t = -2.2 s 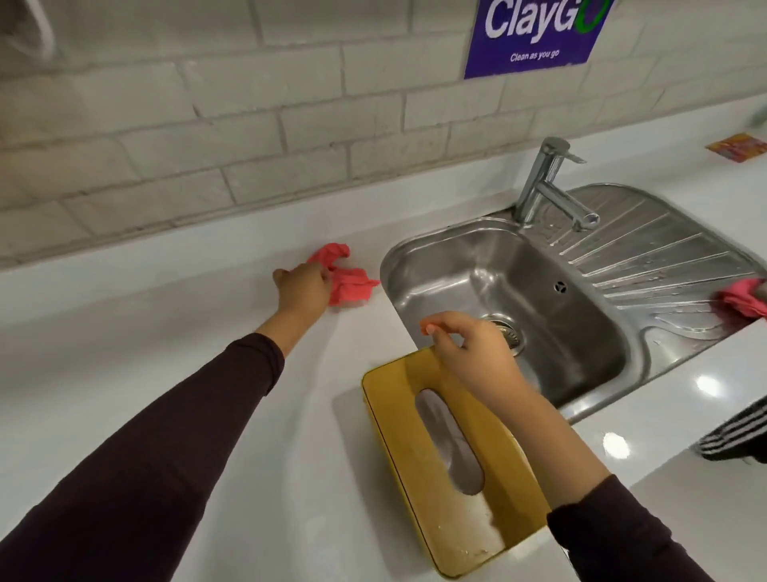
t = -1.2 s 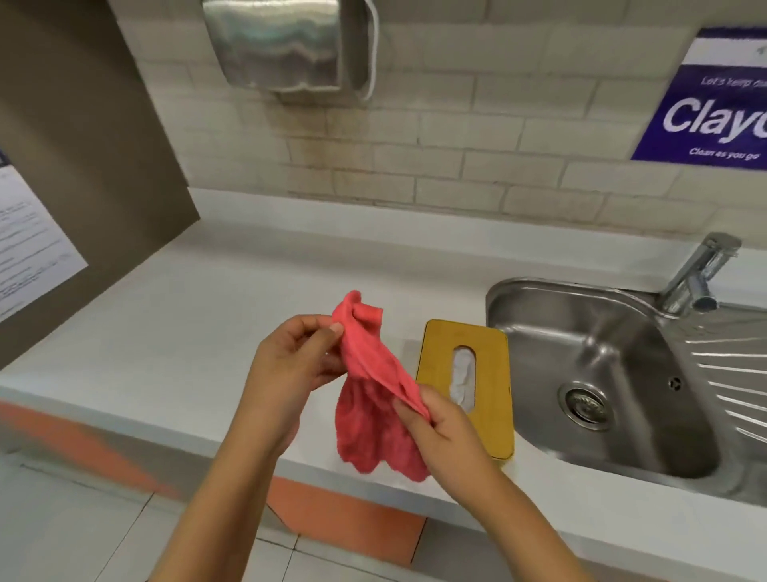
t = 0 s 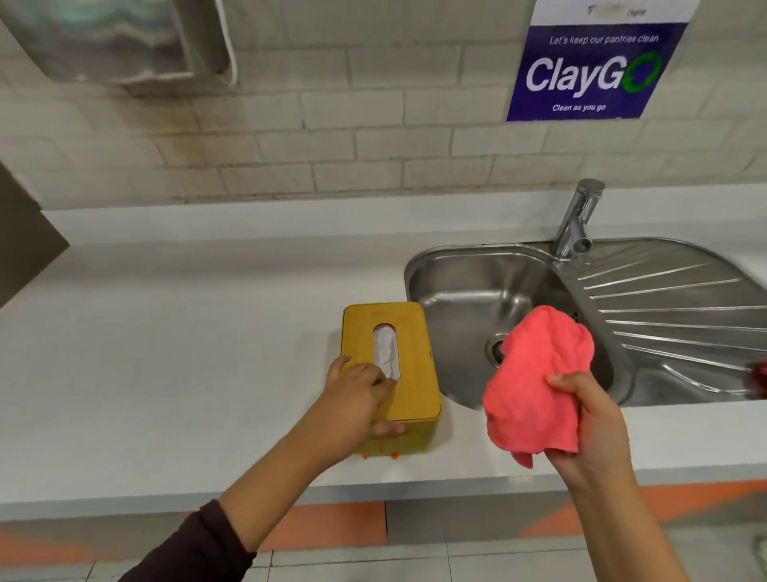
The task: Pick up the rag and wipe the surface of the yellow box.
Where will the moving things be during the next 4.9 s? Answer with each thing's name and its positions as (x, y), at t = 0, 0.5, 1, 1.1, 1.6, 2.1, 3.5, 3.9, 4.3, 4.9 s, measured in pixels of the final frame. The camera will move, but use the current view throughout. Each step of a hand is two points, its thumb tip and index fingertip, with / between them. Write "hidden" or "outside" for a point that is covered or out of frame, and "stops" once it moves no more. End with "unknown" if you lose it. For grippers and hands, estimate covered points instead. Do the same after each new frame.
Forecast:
red cleaning rag: (536, 384) (508, 378) (345, 346) (292, 333) (150, 285) (142, 299) (137, 318) (138, 299) (169, 335) (152, 346)
yellow tissue box: (391, 374) (358, 346) (233, 326) (201, 324) (159, 334) (158, 334) (160, 333) (156, 328) (157, 320) (159, 320)
left hand: (405, 423)/(397, 377) (358, 309)/(352, 307) (217, 282)/(226, 289) (179, 280)/(193, 289) (139, 278)/(146, 306) (147, 270)/(155, 300) (146, 269)/(155, 300) (150, 266)/(141, 302) (150, 264)/(120, 296) (145, 261)/(129, 297)
right hand: (544, 382)/(530, 354) (511, 359)/(527, 329) (358, 325)/(364, 282) (309, 320)/(302, 271) (157, 293)/(132, 259) (135, 303)/(128, 280) (119, 313)/(116, 308) (113, 287)/(123, 287) (168, 291)/(170, 299) (173, 307)/(154, 307)

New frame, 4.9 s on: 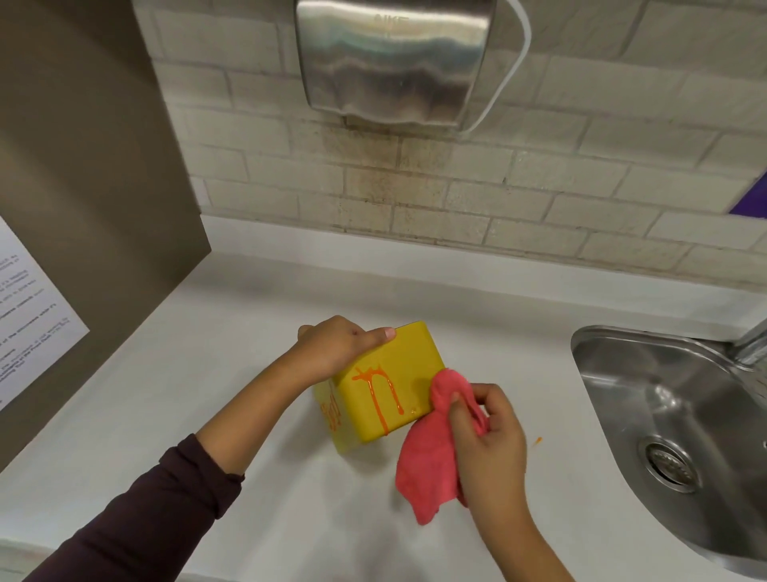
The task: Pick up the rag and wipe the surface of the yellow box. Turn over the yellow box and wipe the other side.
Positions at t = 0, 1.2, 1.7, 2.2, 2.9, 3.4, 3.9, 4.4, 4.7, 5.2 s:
red cleaning rag: (436, 446) (437, 440) (426, 430) (430, 428) (413, 412) (399, 416) (415, 443) (458, 482) (439, 470) (421, 495)
yellow tissue box: (381, 386) (381, 399) (376, 401) (379, 399) (373, 400) (364, 399) (373, 386) (382, 388) (387, 393) (393, 394)
left hand: (392, 323)/(366, 360) (399, 333)/(372, 372) (401, 332)/(374, 368) (400, 334)/(370, 373) (395, 330)/(365, 368) (386, 324)/(350, 361) (384, 323)/(348, 355) (379, 320)/(359, 354) (381, 326)/(363, 361) (383, 327)/(368, 371)
right hand: (449, 396)/(445, 399) (423, 369)/(428, 383) (410, 360)/(416, 376) (420, 360)/(427, 377) (397, 363)/(389, 363) (380, 375)/(341, 368) (399, 408)/(361, 412) (484, 433)/(478, 437) (480, 420)/(469, 410) (457, 432)/(445, 424)

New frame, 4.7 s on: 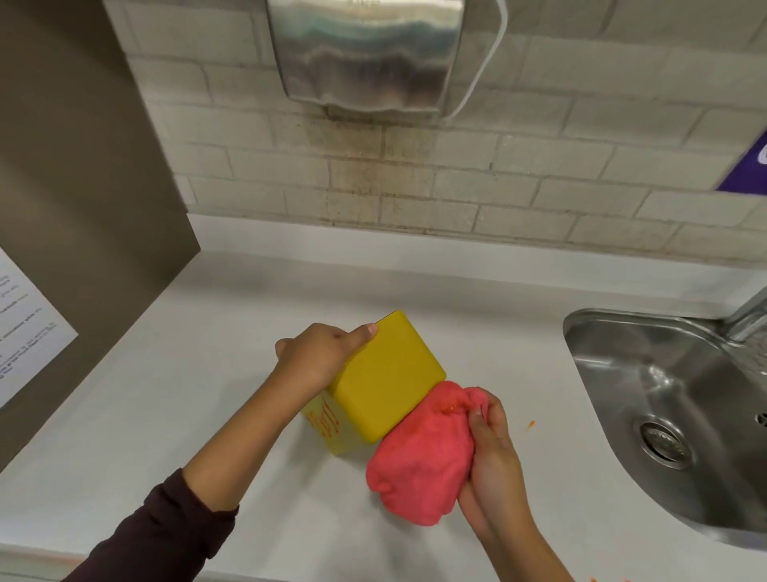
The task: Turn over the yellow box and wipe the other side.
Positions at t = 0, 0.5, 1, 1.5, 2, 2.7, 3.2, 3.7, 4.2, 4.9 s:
red cleaning rag: (428, 456) (410, 481) (454, 401) (442, 446) (454, 445) (469, 463) (433, 417) (370, 374) (362, 374) (339, 386)
yellow tissue box: (376, 383) (382, 384) (378, 388) (367, 385) (316, 426) (329, 419) (324, 424) (309, 416) stops
left hand: (368, 316)/(352, 353) (369, 317)/(356, 362) (371, 321)/(358, 353) (371, 333)/(351, 349) (268, 409)/(290, 394) (291, 408)/(298, 392) (289, 418)/(296, 392) (269, 397)/(289, 378) stops
right hand: (468, 406)/(456, 396) (445, 418)/(432, 411) (500, 352)/(484, 342) (497, 376)/(477, 367) (487, 400)/(459, 393) (469, 420)/(457, 403) (439, 389)/(442, 359) (374, 358)/(367, 342) (365, 358)/(358, 346) (342, 362)/(333, 362)

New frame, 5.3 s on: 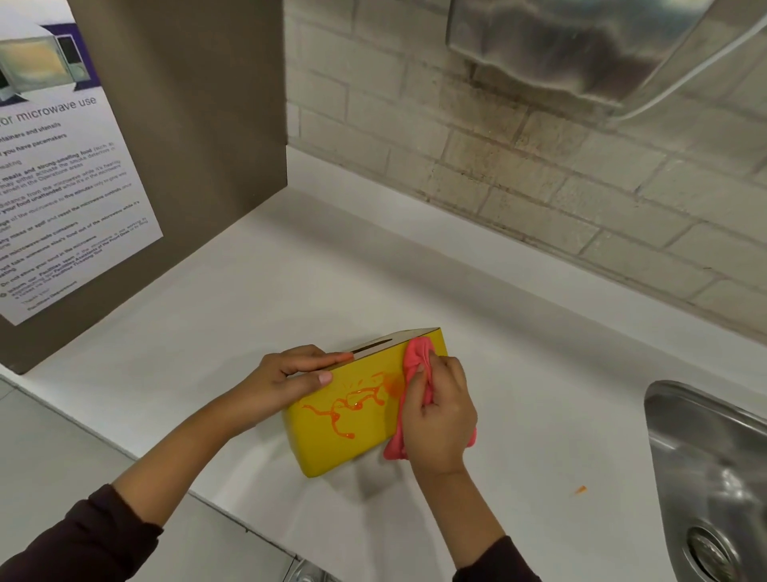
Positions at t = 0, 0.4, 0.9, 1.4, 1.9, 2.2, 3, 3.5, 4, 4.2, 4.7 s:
red cleaning rag: (411, 386) (420, 392) (415, 393) (397, 398) (381, 401) (374, 386) (372, 393) (344, 395) (370, 402) (357, 393) (313, 395)
yellow tissue box: (362, 401) (363, 398) (362, 398) (364, 398) (361, 396) (358, 395) (360, 391) (364, 385) (359, 392) (357, 390) (361, 380)
left hand: (330, 372)/(353, 354) (330, 367)/(353, 352) (330, 369)/(350, 350) (329, 369)/(351, 353) (330, 368)/(352, 353) (329, 364)/(352, 350) (327, 361)/(347, 348) (323, 341)/(350, 348) (327, 358)/(345, 356) (318, 344)/(342, 353) (306, 331)/(344, 351)
right hand: (423, 364)/(413, 354) (433, 366)/(424, 350) (425, 369)/(421, 347) (402, 382)/(395, 361) (390, 375)/(384, 359) (383, 364)/(377, 349) (376, 377)/(371, 360) (349, 378)/(342, 360) (377, 380)/(370, 364) (368, 368)/(361, 353) (317, 386)/(308, 361)

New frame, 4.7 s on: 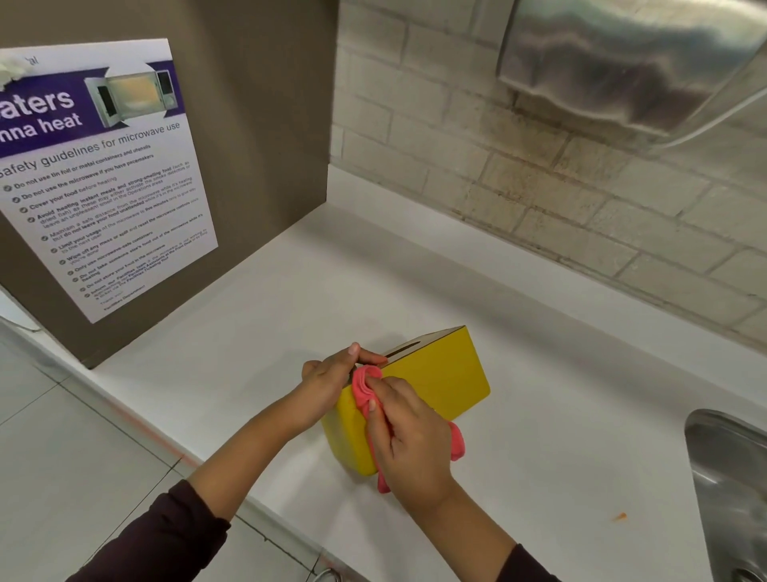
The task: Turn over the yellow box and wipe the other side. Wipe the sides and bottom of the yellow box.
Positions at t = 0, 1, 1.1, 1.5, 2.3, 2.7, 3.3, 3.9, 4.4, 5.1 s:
red cleaning rag: (366, 402) (362, 480) (380, 479) (461, 447) (525, 486) (565, 479) (617, 517) (483, 536) (486, 554) (459, 515)
yellow tissue box: (407, 390) (405, 396) (405, 398) (399, 398) (406, 402) (409, 405) (405, 402) (389, 382) (389, 381) (393, 386)
left hand: (357, 341)/(391, 361) (379, 372)/(388, 364) (376, 356)/(390, 365) (368, 348)/(385, 359) (419, 356)/(390, 379) (422, 360)/(394, 380) (419, 356)/(386, 380) (394, 339)/(387, 351) (396, 338)/(388, 351) (401, 344)/(396, 355)
right hand: (370, 393)/(360, 369) (374, 491)/(356, 478) (391, 481)/(372, 470) (493, 406)/(477, 402) (537, 465)/(529, 467) (614, 442)/(599, 452) (637, 432)/(619, 446) (539, 561)/(526, 544) outside (495, 460)/(499, 442)

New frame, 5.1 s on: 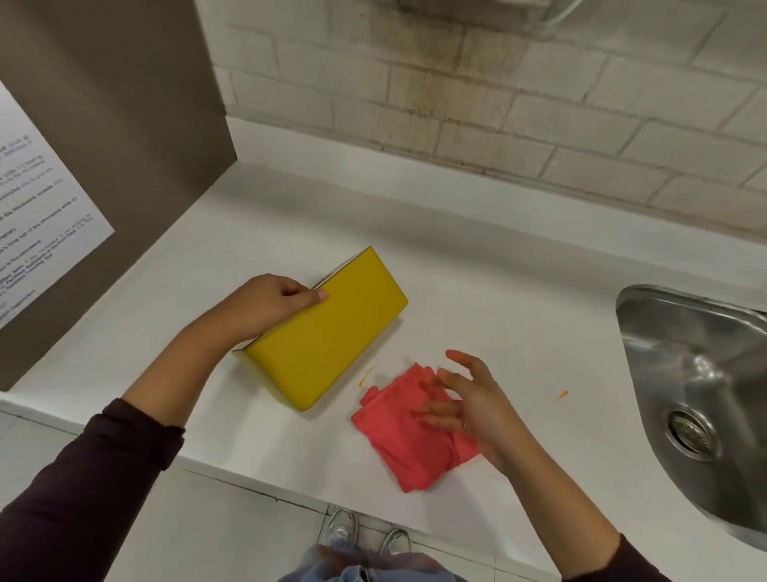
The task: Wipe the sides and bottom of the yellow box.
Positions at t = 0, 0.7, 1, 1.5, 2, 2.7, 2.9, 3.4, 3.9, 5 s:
red cleaning rag: (411, 430) (420, 399) (428, 358) (404, 243) (375, 267) (352, 276) (356, 296) (356, 303) (354, 312) (358, 339)
yellow tissue box: (326, 330) (335, 333) (329, 309) (320, 313) (318, 328) (323, 342) (329, 348) (330, 345) (330, 344) (333, 336)
left hand: (324, 287)/(323, 300) (372, 269)/(338, 288) (295, 278)/(312, 268) (272, 285)/(294, 276) (280, 303)/(306, 298) (288, 307)/(313, 299) (289, 306)/(316, 299) (282, 302)/(314, 300) stops
right hand: (435, 373)/(439, 357) (419, 400)/(416, 370) (446, 342)/(427, 328) (415, 237)/(400, 222) (386, 255)/(369, 243) (369, 278)/(354, 260) (387, 302)/(361, 264) (380, 310)/(357, 271) (377, 318)/(352, 280) (389, 333)/(360, 324)

